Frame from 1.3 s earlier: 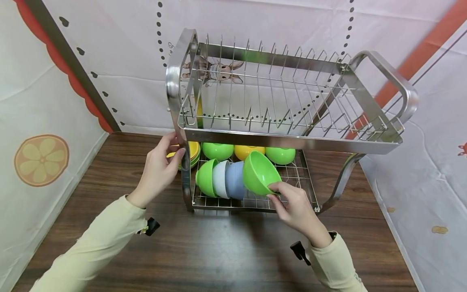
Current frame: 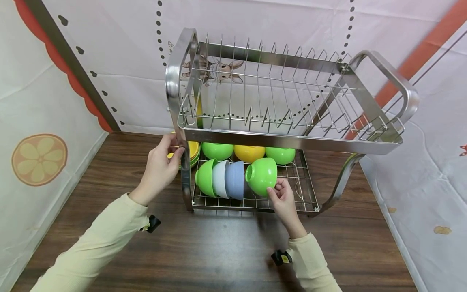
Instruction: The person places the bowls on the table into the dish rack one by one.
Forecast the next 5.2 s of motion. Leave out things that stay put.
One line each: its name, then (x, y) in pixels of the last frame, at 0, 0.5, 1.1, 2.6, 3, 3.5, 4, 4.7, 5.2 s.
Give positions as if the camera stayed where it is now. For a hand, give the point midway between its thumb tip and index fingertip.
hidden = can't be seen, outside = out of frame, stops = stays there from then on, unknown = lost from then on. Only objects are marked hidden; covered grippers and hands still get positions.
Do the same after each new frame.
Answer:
green plastic bowl: (262, 176) (258, 179) (255, 180) (249, 180) stops
right hand: (267, 187) (262, 188) (260, 190) (248, 193) (247, 195) (247, 196) (277, 181) (347, 172) (344, 175)

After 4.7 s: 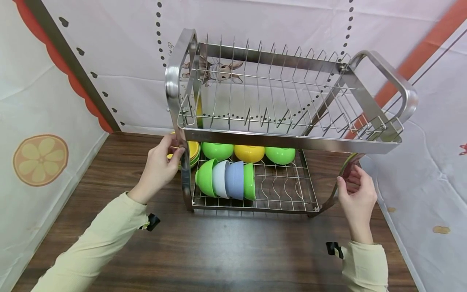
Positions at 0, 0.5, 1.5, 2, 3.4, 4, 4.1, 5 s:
yellow plastic bowl: (190, 148) (190, 148) (190, 148) (178, 148) (180, 146) (169, 147) (166, 147) (148, 189)
left hand: (179, 144) (179, 144) (159, 131) (158, 141) (155, 143) (144, 141) (140, 141) (125, 170)

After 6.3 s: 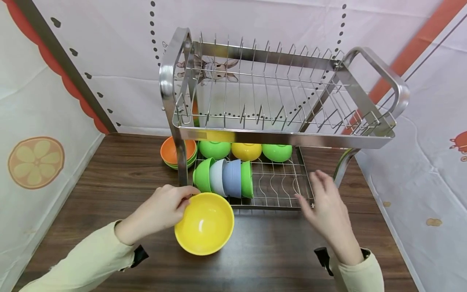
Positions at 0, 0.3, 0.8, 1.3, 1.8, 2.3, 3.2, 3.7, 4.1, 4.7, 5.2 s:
yellow plastic bowl: (204, 224) (218, 227) (226, 226) (228, 226) (233, 219) (253, 200) (269, 172) (271, 170) (267, 173) (263, 178) (261, 179)
left hand: (192, 200) (206, 202) (214, 202) (215, 201) (221, 193) (179, 149) (177, 144) stops
right hand: (301, 183) (248, 225) (229, 256) (231, 254) (237, 246) (254, 227) (278, 186) (280, 177) (276, 179) (267, 183) (264, 183)

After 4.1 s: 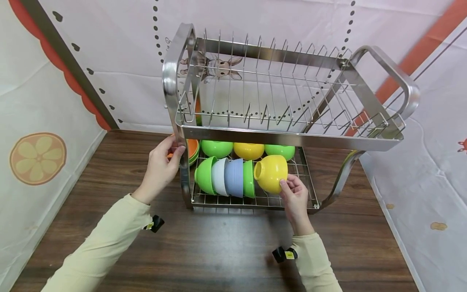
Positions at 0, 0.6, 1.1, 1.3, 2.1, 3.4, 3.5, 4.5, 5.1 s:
yellow plastic bowl: (271, 174) (266, 178) (264, 179) stops
left hand: (180, 143) (180, 142) (181, 143) (181, 143) (180, 142) (181, 144) (180, 144) (181, 147) (158, 129)
right hand: (279, 179) (270, 183) (267, 183) (264, 185) (263, 186) (345, 173) (348, 173) (342, 175) (342, 176)

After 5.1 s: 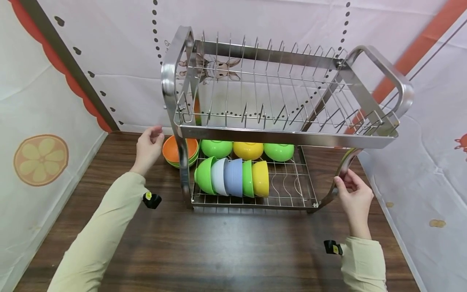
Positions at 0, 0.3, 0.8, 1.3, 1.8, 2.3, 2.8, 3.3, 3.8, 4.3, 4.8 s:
orange plastic bowl: (177, 149) (177, 149) (180, 147) (180, 147) (180, 146) (170, 146) (153, 158) (146, 182) (158, 197) (175, 204) (191, 207)
left hand: (158, 130) (161, 138) (160, 146) (160, 149) (157, 146) (148, 143) (131, 149) (125, 170) (141, 181) (160, 184) (176, 186)

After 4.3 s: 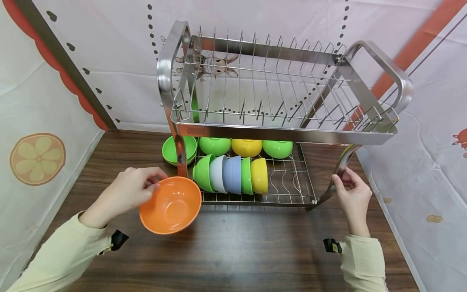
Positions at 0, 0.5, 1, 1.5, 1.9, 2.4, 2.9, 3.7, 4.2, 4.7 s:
orange plastic bowl: (171, 205) (188, 208) (203, 207) (217, 208) (222, 207) (225, 204) (245, 193) (283, 170) (290, 168) (284, 173)
left hand: (158, 183) (174, 185) (189, 184) (203, 186) (207, 186) (213, 180) (174, 140) stops
right hand: (337, 172) (336, 173) (326, 169) (239, 217) (226, 229) (232, 227) (248, 221) (295, 185) (300, 178) (294, 180)

